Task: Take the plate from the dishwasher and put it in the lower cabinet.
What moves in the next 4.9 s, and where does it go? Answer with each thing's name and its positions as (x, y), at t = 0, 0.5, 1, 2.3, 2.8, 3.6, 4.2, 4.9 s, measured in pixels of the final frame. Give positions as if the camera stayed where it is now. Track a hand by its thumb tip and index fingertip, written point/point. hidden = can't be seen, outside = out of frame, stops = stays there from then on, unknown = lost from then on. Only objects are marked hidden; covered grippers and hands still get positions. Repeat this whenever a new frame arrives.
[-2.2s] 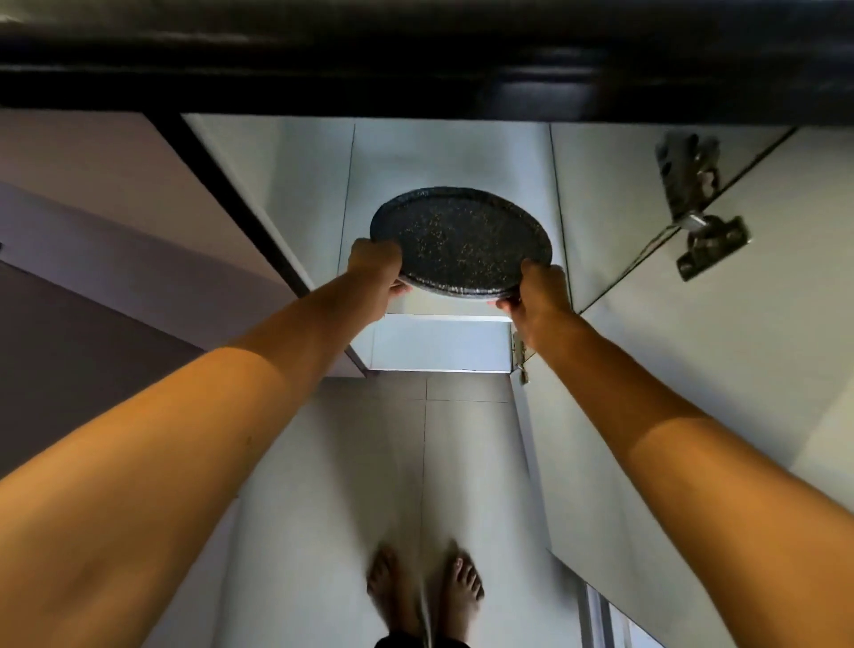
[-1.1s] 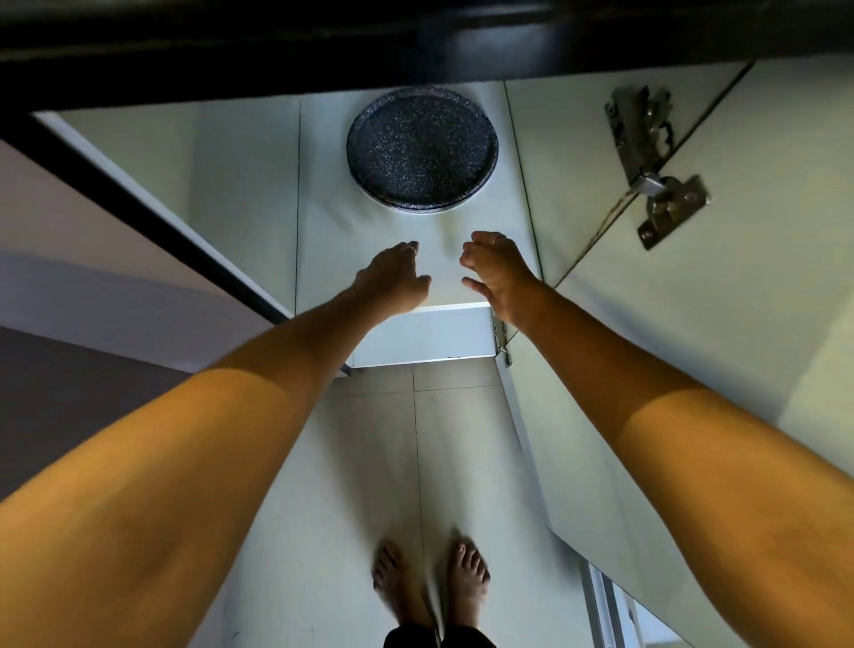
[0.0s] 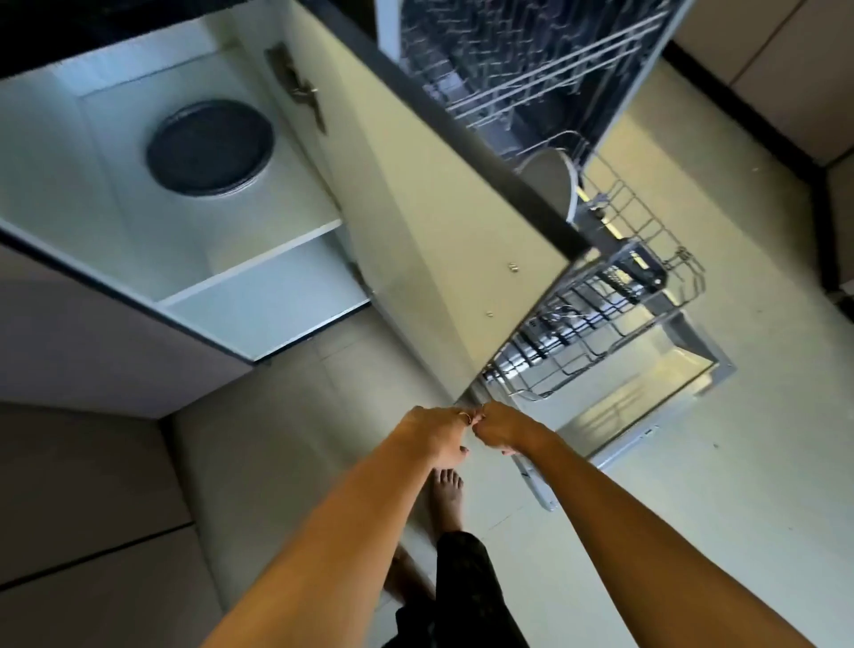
tan speckled plate: hidden (506, 215) (506, 215) (506, 215) (508, 201) (610, 215) (753, 212) (745, 101)
white plate: (550, 183) (550, 183) (550, 183) (550, 183) (545, 181) (643, 163) (610, 155) (470, 125)
left hand: (470, 443)/(481, 404) (586, 400)/(595, 345) (621, 312)/(602, 271) (524, 213)/(514, 169) (510, 215)/(501, 174) (554, 209)/(525, 188) (722, 114)/(713, 155) outside
right hand: (485, 427)/(472, 430) (576, 396)/(572, 384) (643, 313)/(624, 306) (526, 219)/(541, 200) (532, 222)/(529, 206) (664, 191)/(659, 199) outside/(829, 193) outside

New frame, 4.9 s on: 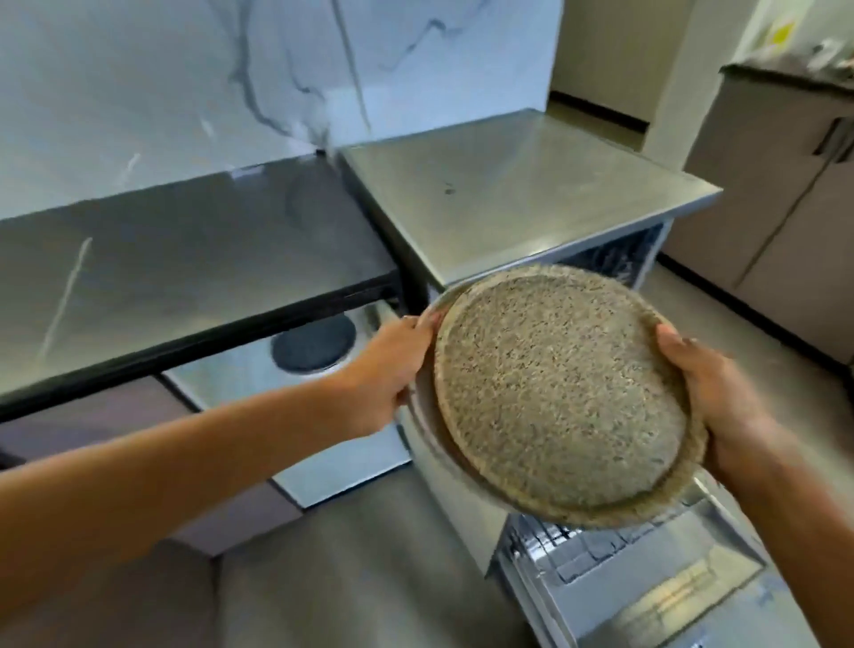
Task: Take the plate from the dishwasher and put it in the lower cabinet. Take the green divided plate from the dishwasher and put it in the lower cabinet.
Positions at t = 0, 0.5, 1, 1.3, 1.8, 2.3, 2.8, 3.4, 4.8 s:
tan speckled plate: (567, 394) (326, 489) (305, 434) (310, 401) (298, 365) (304, 343) stops
white plate: (430, 408) (183, 511) (214, 421) (234, 410) (294, 391) (300, 369) (293, 380) (293, 380) hidden
left hand: (444, 315)/(457, 341) (129, 506)/(160, 499) (200, 451)/(226, 447) (243, 414)/(251, 414) (257, 375)/(254, 376) (276, 368)/(268, 374) (301, 396)/(279, 385) (342, 532)/(349, 482) (553, 455)/(528, 414)
right hand: (660, 330)/(628, 342) (367, 425)/(348, 435) (337, 422)/(327, 417) (338, 403)/(336, 392) (313, 361)/(328, 366) (317, 346)/(328, 338) (321, 372)/(332, 356) (357, 497)/(369, 476) (598, 468)/(595, 451)

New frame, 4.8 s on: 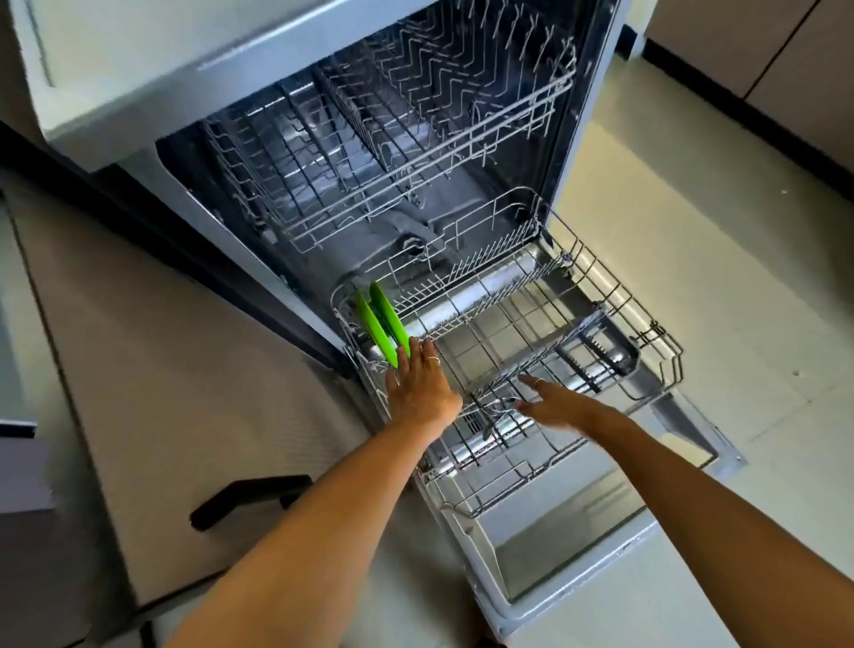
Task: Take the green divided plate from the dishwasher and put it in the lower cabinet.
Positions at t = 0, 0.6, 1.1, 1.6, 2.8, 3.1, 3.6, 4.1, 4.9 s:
green divided plates: (382, 323) (382, 323) (383, 316) (379, 312) (639, 476) hidden hidden outside (59, 313)
left hand: (450, 387)/(420, 331) (400, 356)/(375, 320) (396, 344)/(364, 308) (379, 328)/(344, 308) (519, 435)/(511, 415) outside outside outside outside
right hand: (511, 402)/(515, 371) (432, 373)/(437, 342) (406, 349)/(402, 337) (406, 347)/(400, 345) (677, 567)/(690, 550) unknown

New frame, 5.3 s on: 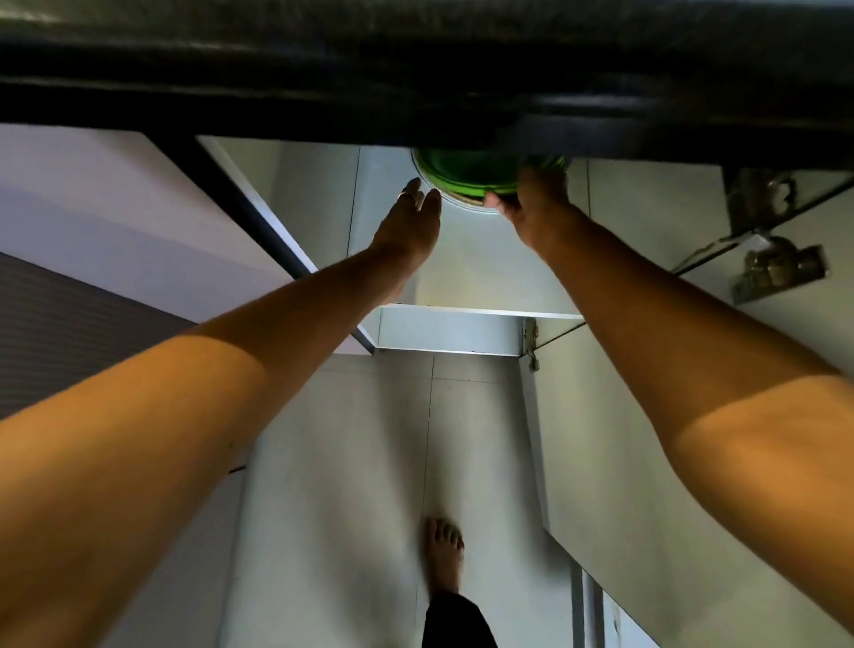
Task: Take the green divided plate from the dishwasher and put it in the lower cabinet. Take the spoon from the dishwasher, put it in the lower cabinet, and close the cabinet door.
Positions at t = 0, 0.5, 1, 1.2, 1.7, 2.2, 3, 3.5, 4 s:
green divided plates: (480, 171) (485, 132) stops
cabinet door with black handle: (694, 441) (694, 441) (694, 441) (694, 441) (757, 443) (811, 490) (686, 537) (845, 484) (639, 545)
left hand: (434, 190)/(420, 176) (428, 258)/(413, 243) (500, 444)/(468, 364) (677, 622)/(677, 487) outside unknown
right hand: (515, 161)/(529, 161) (499, 243)/(494, 242) (548, 467)/(534, 448) (589, 631)/(591, 635) outside outside outside outside outside

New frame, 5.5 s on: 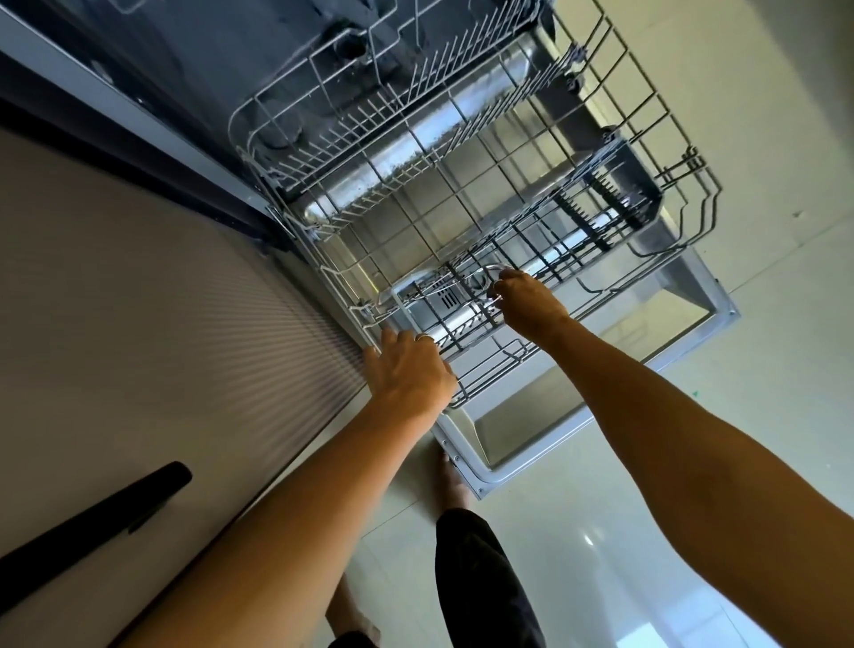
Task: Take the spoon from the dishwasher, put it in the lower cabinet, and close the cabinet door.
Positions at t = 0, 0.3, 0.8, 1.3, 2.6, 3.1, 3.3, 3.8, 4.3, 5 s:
bunch of metal spoons: (478, 297) (480, 297) (463, 324) (465, 317) (470, 270) (586, 324) (561, 444) outside outside outside
left hand: (440, 358)/(421, 347) (428, 366)/(411, 361) (439, 280)/(461, 290) (450, 308)/(467, 304) (426, 304)/(434, 318) (460, 315)/(474, 325) (475, 375)/(476, 387) (138, 585)/(163, 599) outside outside
right hand: (503, 297)/(486, 285) (500, 298)/(489, 289) (450, 322)/(449, 343) (439, 363)/(431, 366) (522, 237)/(500, 220) (573, 268)/(573, 263) (545, 359)/(534, 363) (202, 586)/(189, 607) outside outside

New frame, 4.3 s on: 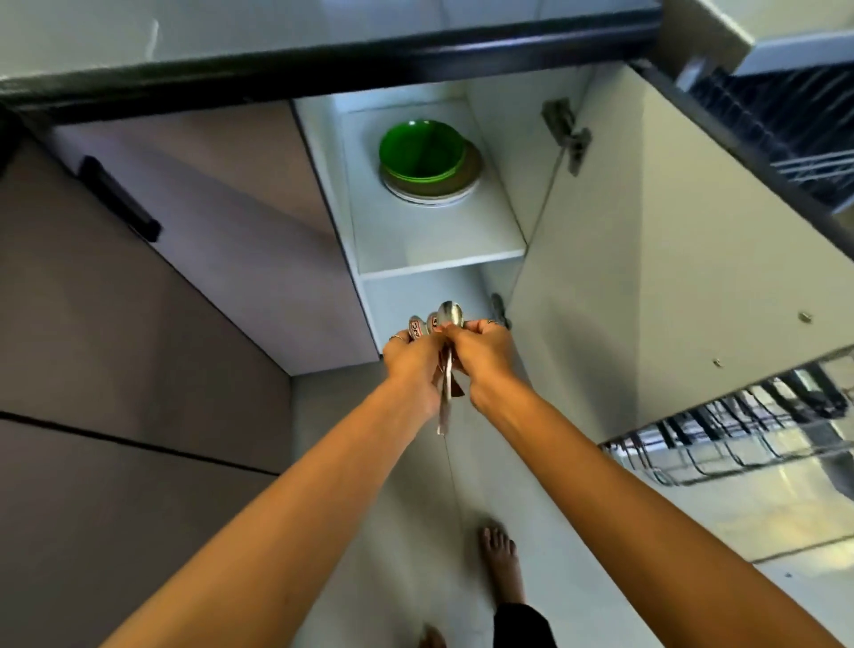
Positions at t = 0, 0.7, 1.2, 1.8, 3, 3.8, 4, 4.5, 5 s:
bunch of metal spoons: (443, 350) (407, 247) (402, 233) (392, 219) (408, 222) stops
cabinet door with black handle: (674, 261) (674, 261) (674, 261) (674, 261) (674, 261) (674, 261) (674, 261) (667, 271) (650, 272)
left hand: (448, 338)/(443, 335) (408, 244)/(404, 240) (393, 244)/(385, 245) (371, 248)/(369, 250) (407, 270)/(403, 263) (720, 286)/(724, 191) (839, 306)/(847, 206) outside (845, 357)/(816, 271)
right hand: (444, 327)/(448, 334) (405, 252)/(400, 249) (408, 243)/(405, 244) (399, 214)/(400, 218) (441, 244)/(446, 238) (596, 389)/(602, 398) (679, 425)/(677, 447) (808, 339)/(727, 354) (761, 345)/(707, 353)

